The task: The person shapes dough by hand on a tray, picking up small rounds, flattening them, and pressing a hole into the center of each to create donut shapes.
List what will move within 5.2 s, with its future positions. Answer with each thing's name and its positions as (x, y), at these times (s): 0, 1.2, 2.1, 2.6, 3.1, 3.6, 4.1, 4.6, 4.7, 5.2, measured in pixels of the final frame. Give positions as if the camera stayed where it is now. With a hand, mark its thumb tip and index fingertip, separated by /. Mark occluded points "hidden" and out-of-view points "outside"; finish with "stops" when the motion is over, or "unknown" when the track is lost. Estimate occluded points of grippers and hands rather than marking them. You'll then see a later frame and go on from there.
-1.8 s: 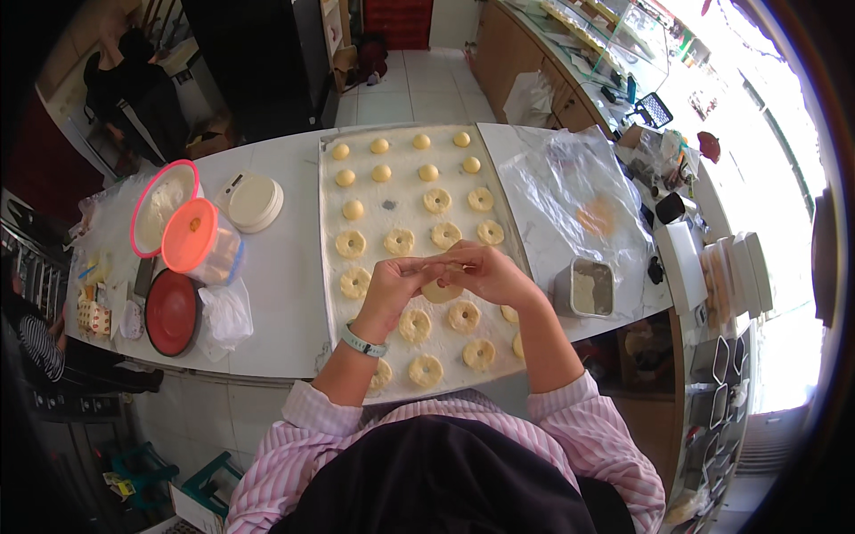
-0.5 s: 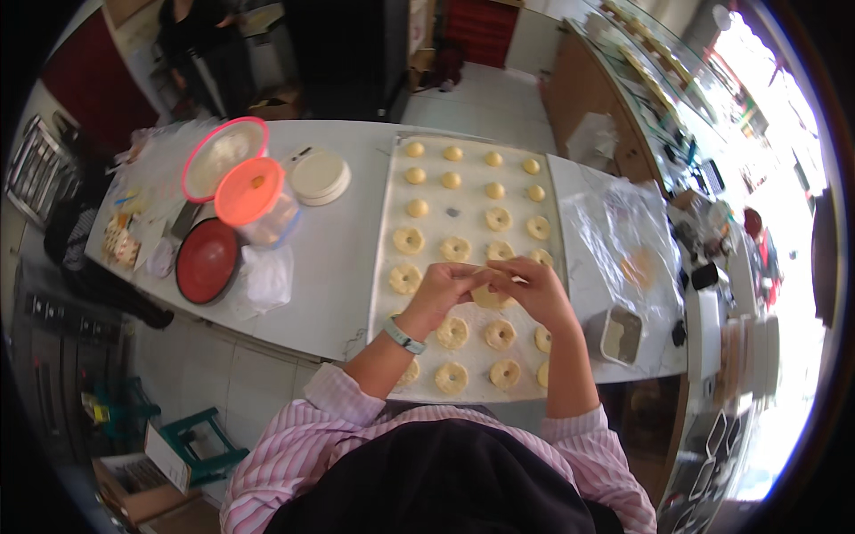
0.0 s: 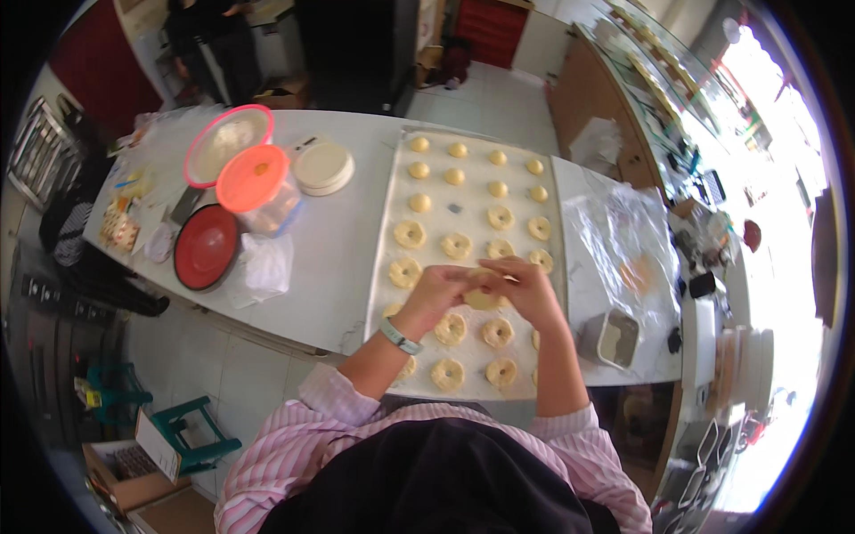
pale yellow dough piece: (484, 294) (459, 207) stops
pale yellow dough piece: (419, 202) (419, 202) (419, 202) (419, 202) (417, 204) (405, 243) (423, 289) (432, 308) (437, 312) (435, 326)
left hand: (477, 272)/(481, 274) (360, 270)/(366, 267) (336, 256)/(382, 251) (309, 283)/(335, 271) (314, 286)/(334, 275) (381, 269)/(394, 272) (424, 292)/(430, 292) (430, 301)/(434, 290) (431, 301)/(436, 293) (432, 309)/(438, 307)
right hand: (490, 281)/(486, 262) (624, 297)/(621, 296) (412, 222)/(422, 191) (417, 219)/(417, 195) (433, 212)/(426, 208) (403, 257)/(409, 244) (430, 307)/(435, 290) (443, 311)/(448, 293) (448, 311)/(452, 295) (451, 319)/(452, 304)

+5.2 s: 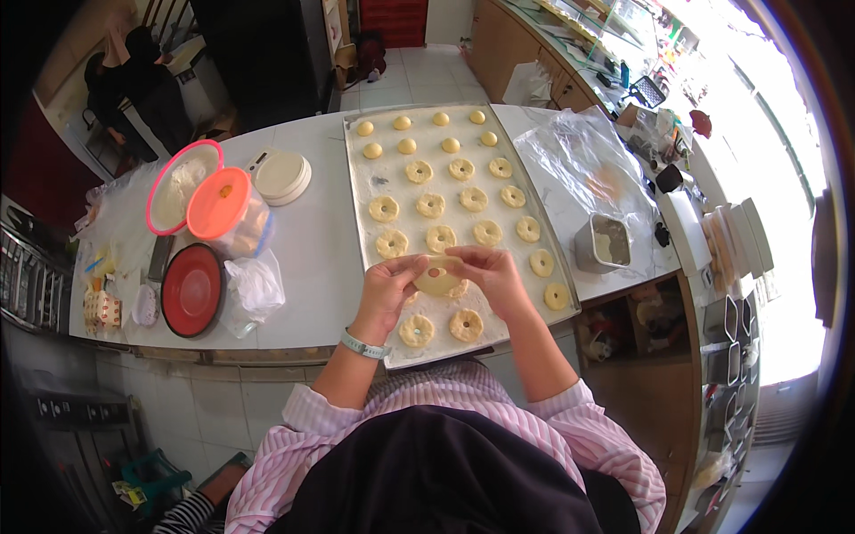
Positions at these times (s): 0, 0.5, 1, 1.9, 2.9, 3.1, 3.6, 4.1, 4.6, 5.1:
pale yellow dough piece: (436, 276) (460, 258) (476, 246) (421, 228) (376, 181) stops
pale yellow dough piece: (373, 150) (373, 150) (373, 150) (373, 150) (373, 150) (373, 150) (373, 150) (373, 150) (365, 153) (373, 196)
left hand: (427, 262)/(432, 260) (451, 243)/(453, 245) (465, 232)/(466, 235) (404, 211)/(406, 213) (355, 213)/(361, 214) (372, 211)/(390, 214) (299, 217)/(339, 210) (299, 237)/(321, 228) (305, 242)/(323, 232) (362, 203)/(376, 207)
right hand: (448, 266)/(444, 254) (473, 248)/(467, 239) (485, 235)/(477, 226) (418, 224)/(411, 224) (603, 248)/(601, 248) (586, 223)/(581, 223) (362, 167)/(369, 144) (380, 162)/(374, 148) (380, 163)/(376, 159) (379, 212)/(383, 200)

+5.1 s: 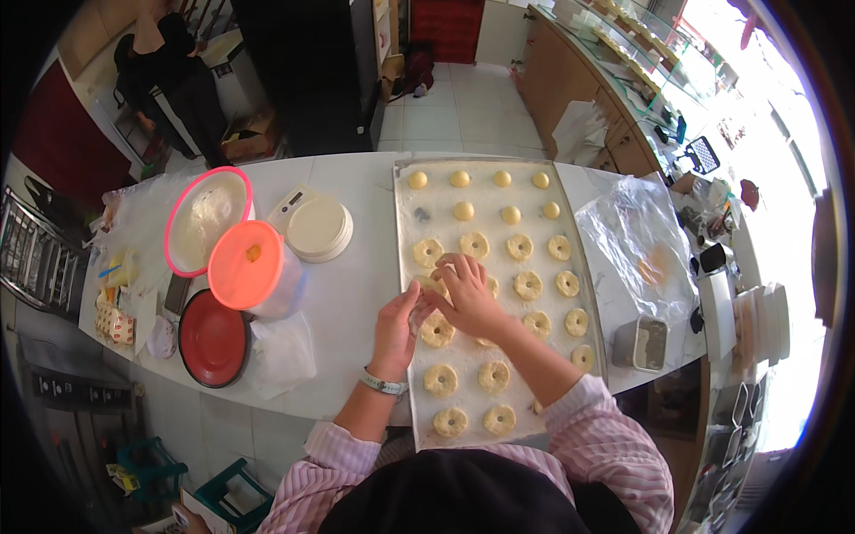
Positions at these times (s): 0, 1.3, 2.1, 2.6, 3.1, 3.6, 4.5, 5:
pale yellow dough piece: (430, 287) (497, 321) (504, 331) (508, 338) (506, 338) (501, 336) (509, 332) (487, 330)
left hand: (415, 286)/(428, 288) (489, 305)/(489, 296) (496, 308)/(499, 306) (498, 309)/(501, 307) (496, 310)/(497, 310) (496, 310)/(497, 310) (504, 313)/(505, 313) (491, 313)/(485, 309)
right hand: (431, 294)/(436, 278) (512, 309)/(508, 293) (516, 318)/(512, 302) (518, 322)/(513, 307) (514, 327)/(509, 311) (508, 325)/(503, 308) (515, 319)/(509, 293) (495, 324)/(483, 303)

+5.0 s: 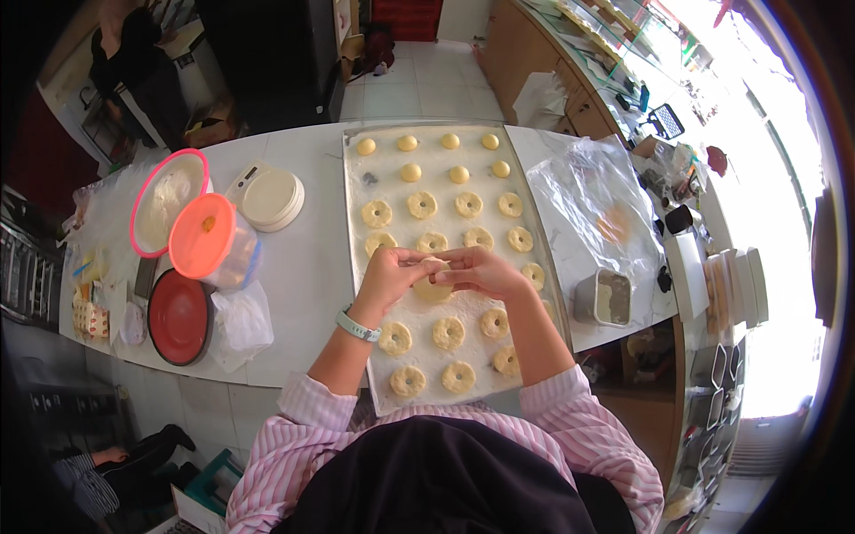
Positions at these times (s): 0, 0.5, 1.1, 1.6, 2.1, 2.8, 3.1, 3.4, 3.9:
pale yellow dough piece: (432, 282) (366, 178) stops
pale yellow dough piece: (410, 172) (410, 172) (410, 172) (410, 172) (410, 172) (410, 172) (410, 173) (408, 174) (412, 241)
left hand: (436, 267)/(432, 264) (314, 263)/(313, 261) (420, 302)/(418, 299) (492, 289)/(487, 281) (318, 237)/(362, 232) (319, 253)/(343, 245) (321, 256)/(344, 248) (322, 259)/(346, 252) (397, 249)/(407, 252)
right hand: (441, 277)/(430, 259) (372, 175)/(371, 175) (613, 281)/(617, 285) (588, 280)/(591, 267) (397, 194)/(406, 168) (428, 177)/(418, 175) (427, 179)/(418, 177) (417, 187)/(415, 180) (410, 268)/(413, 249)

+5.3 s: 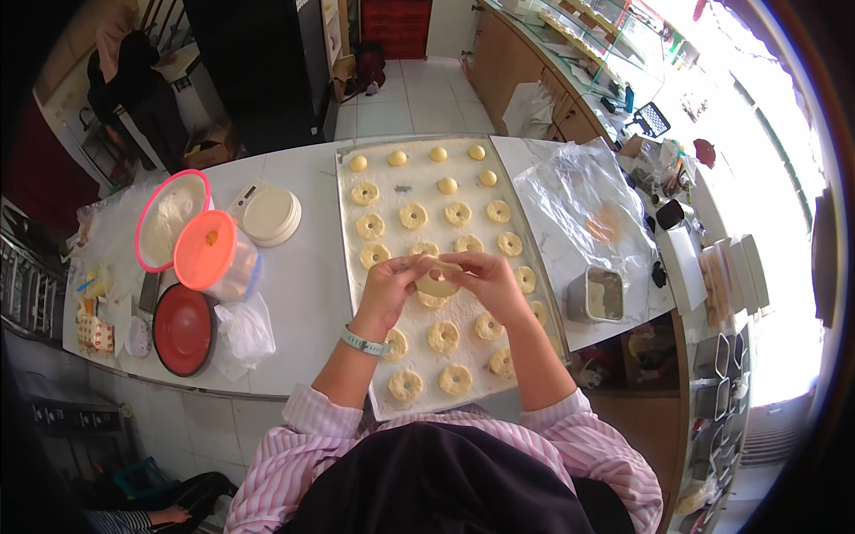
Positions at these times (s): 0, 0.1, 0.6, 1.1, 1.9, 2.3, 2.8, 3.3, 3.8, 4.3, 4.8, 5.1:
pale yellow dough piece: (437, 279) (442, 275) (444, 279) (444, 279) (429, 272) (407, 190) stops
left hand: (429, 263)/(434, 261) (432, 262)/(436, 262) (437, 263)/(440, 262) (435, 260)/(439, 264) (426, 253)/(428, 258) (347, 257)/(349, 254) (335, 261)/(340, 261) (417, 243)/(438, 251) (350, 238)/(393, 235) (341, 254)/(369, 245) (346, 264)/(370, 255) (389, 258)/(408, 258)
right hand: (447, 270)/(441, 257) (452, 266)/(447, 254) (458, 267)/(453, 258) (458, 270)/(454, 257) (433, 265)/(424, 257) (411, 188)/(407, 187) (591, 225)/(591, 229) (590, 272)/(589, 273) (431, 199)/(441, 174) (456, 191)/(449, 177) (452, 195)/(447, 190) (436, 202)/(442, 196)

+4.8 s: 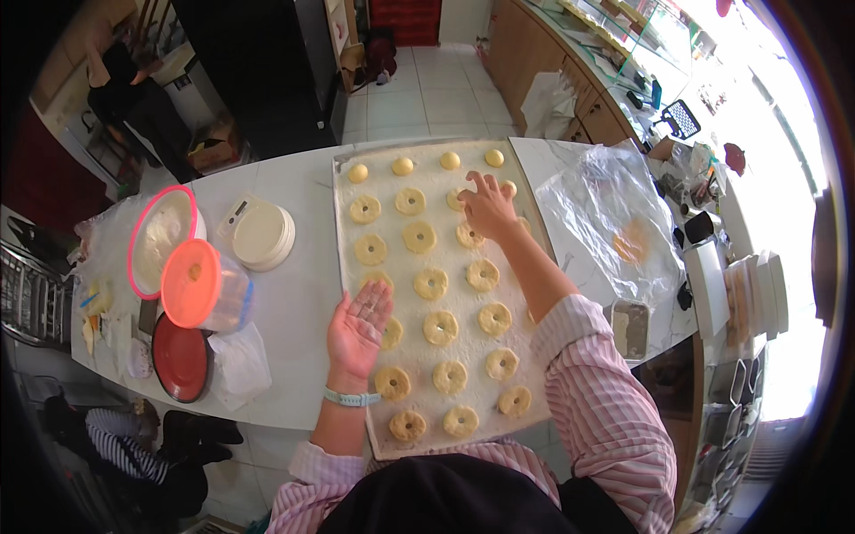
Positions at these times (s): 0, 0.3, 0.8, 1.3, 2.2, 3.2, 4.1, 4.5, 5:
pale yellow dough piece: (458, 199) (468, 211) (446, 293) (452, 316) (464, 337) (469, 328) (460, 197) stops
left hand: (345, 295)/(372, 283) (392, 291)/(415, 288) (435, 287)/(442, 286) (447, 300)/(442, 279) (455, 308)/(462, 301) (462, 300)/(465, 297) (388, 282)/(392, 275) (390, 281)/(397, 275) (486, 263)/(520, 285)
right hand: (468, 208)/(463, 201) (450, 216)/(458, 208) (447, 316)/(455, 294) (464, 300)/(463, 280) (472, 308)/(467, 290) (483, 304)/(480, 290) (467, 194)/(466, 188) (627, 289)/(626, 294) (584, 305)/(578, 295)

